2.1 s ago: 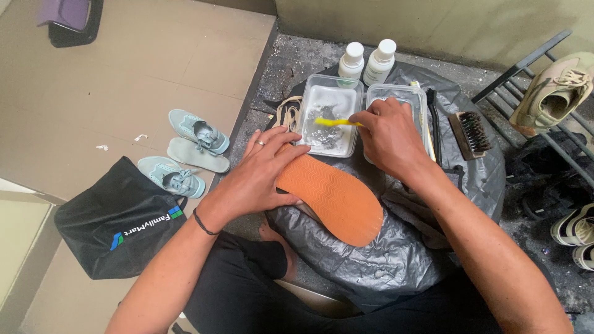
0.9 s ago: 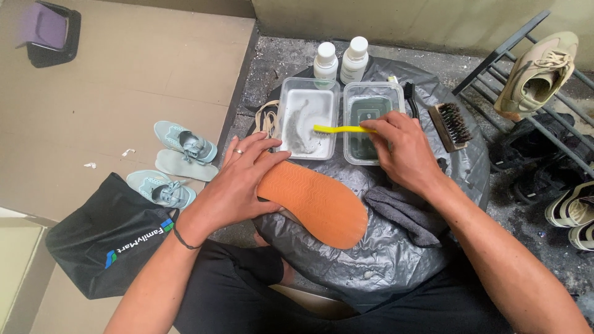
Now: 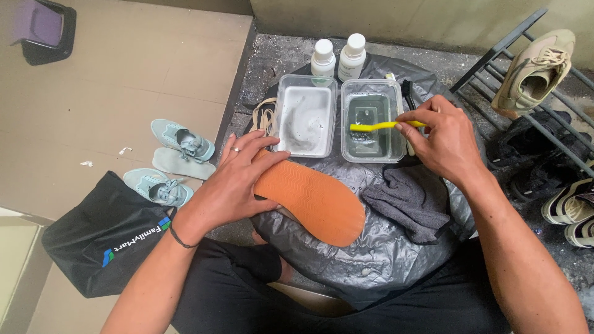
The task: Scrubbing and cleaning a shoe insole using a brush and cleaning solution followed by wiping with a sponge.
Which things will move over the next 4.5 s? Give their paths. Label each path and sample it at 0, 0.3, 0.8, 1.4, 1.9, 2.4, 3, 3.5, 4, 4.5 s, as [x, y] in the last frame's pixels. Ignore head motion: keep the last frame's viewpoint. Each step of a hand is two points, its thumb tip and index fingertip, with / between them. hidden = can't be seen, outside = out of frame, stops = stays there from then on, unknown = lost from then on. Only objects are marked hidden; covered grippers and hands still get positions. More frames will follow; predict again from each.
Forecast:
yellow toothbrush: [390, 125] [389, 122] [386, 123] [384, 129] [390, 121] [388, 121] [395, 121] [332, 184] [334, 176] [315, 204]
right hand: [402, 125]/[401, 121] [400, 123]/[398, 121] [399, 126]/[398, 119] [396, 132]/[396, 125] [399, 123]/[402, 116] [400, 124]/[400, 116] [407, 127]/[402, 117] [317, 193]/[342, 174] [318, 185]/[346, 172] [300, 207]/[326, 204]

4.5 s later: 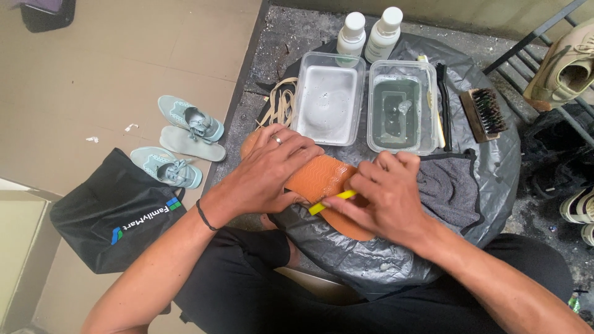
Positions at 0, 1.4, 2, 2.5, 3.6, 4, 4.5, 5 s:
yellow toothbrush: [342, 197] [358, 171] [357, 173] [372, 158] [351, 202] [373, 174] [358, 199] [390, 161]
right hand: [326, 198]/[353, 197] [343, 173]/[371, 175] [343, 173]/[367, 177] [358, 156]/[385, 162] [335, 204]/[361, 203] [360, 174]/[386, 176] [343, 202]/[368, 200] [378, 159]/[404, 166]

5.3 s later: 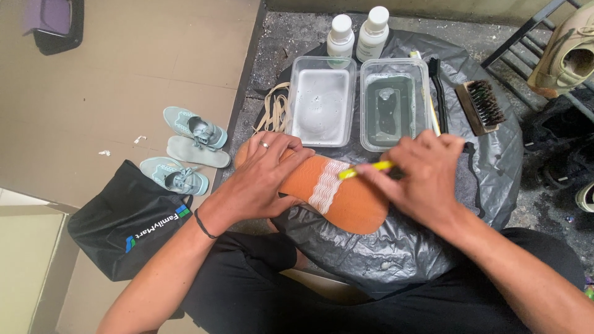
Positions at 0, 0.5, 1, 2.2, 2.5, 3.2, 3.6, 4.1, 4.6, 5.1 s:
yellow toothbrush: [373, 168] [347, 206] [372, 158] [350, 168] [346, 179] [374, 158] [371, 170] [359, 190] [362, 190] [374, 170]
right hand: [364, 168]/[389, 170] [332, 209]/[357, 206] [357, 156]/[385, 161] [338, 170]/[364, 170] [333, 182]/[359, 179] [361, 158]/[387, 162] [360, 170]/[386, 173] [345, 194]/[367, 190] [347, 192]/[372, 191] [358, 170]/[385, 171]

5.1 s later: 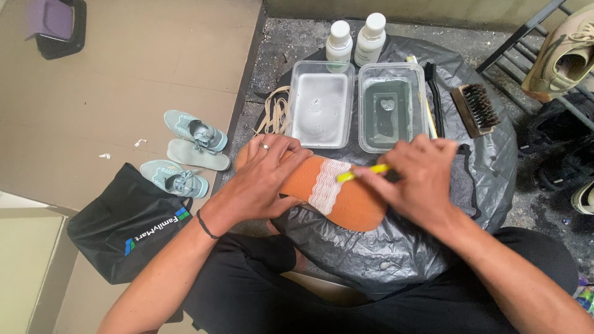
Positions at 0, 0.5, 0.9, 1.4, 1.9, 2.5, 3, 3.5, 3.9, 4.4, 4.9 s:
yellow toothbrush: [372, 170] [357, 203] [357, 204] [371, 179] [360, 183] [339, 201] [357, 156] [335, 192] [353, 170] [351, 209] [374, 180]
right hand: [357, 170]/[383, 171] [342, 205]/[367, 202] [344, 206]/[367, 205] [360, 180]/[384, 181] [348, 185]/[370, 183] [323, 203]/[348, 201] [345, 155]/[371, 162] [322, 193]/[346, 190] [342, 170]/[366, 172] [338, 212]/[360, 211] [362, 178]/[386, 184]

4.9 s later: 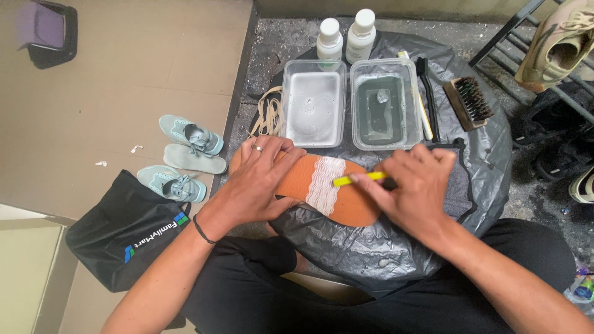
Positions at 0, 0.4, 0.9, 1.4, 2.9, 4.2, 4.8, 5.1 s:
yellow toothbrush: [368, 177] [351, 212] [367, 179] [357, 200] [355, 193] [349, 208] [363, 170] [364, 160]
right hand: [357, 176]/[381, 181] [338, 213]/[361, 212] [354, 176]/[379, 182] [345, 202]/[367, 200] [341, 198]/[364, 194] [332, 212]/[356, 210] [349, 170]/[375, 176] [351, 160]/[377, 166]

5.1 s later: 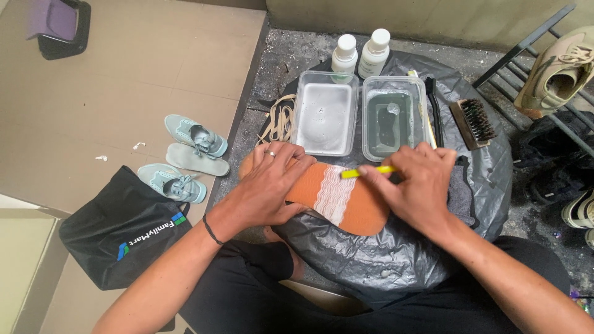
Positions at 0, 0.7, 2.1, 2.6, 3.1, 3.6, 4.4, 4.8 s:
yellow toothbrush: [376, 171] [354, 177] [339, 203] [367, 166] [350, 205] [374, 172] [361, 208] [374, 182]
right hand: [364, 170]/[388, 177] [345, 178]/[368, 180] [328, 203]/[349, 202] [356, 163]/[380, 169] [339, 206]/[362, 205] [363, 169]/[388, 175] [350, 208]/[371, 207] [363, 183]/[388, 184]

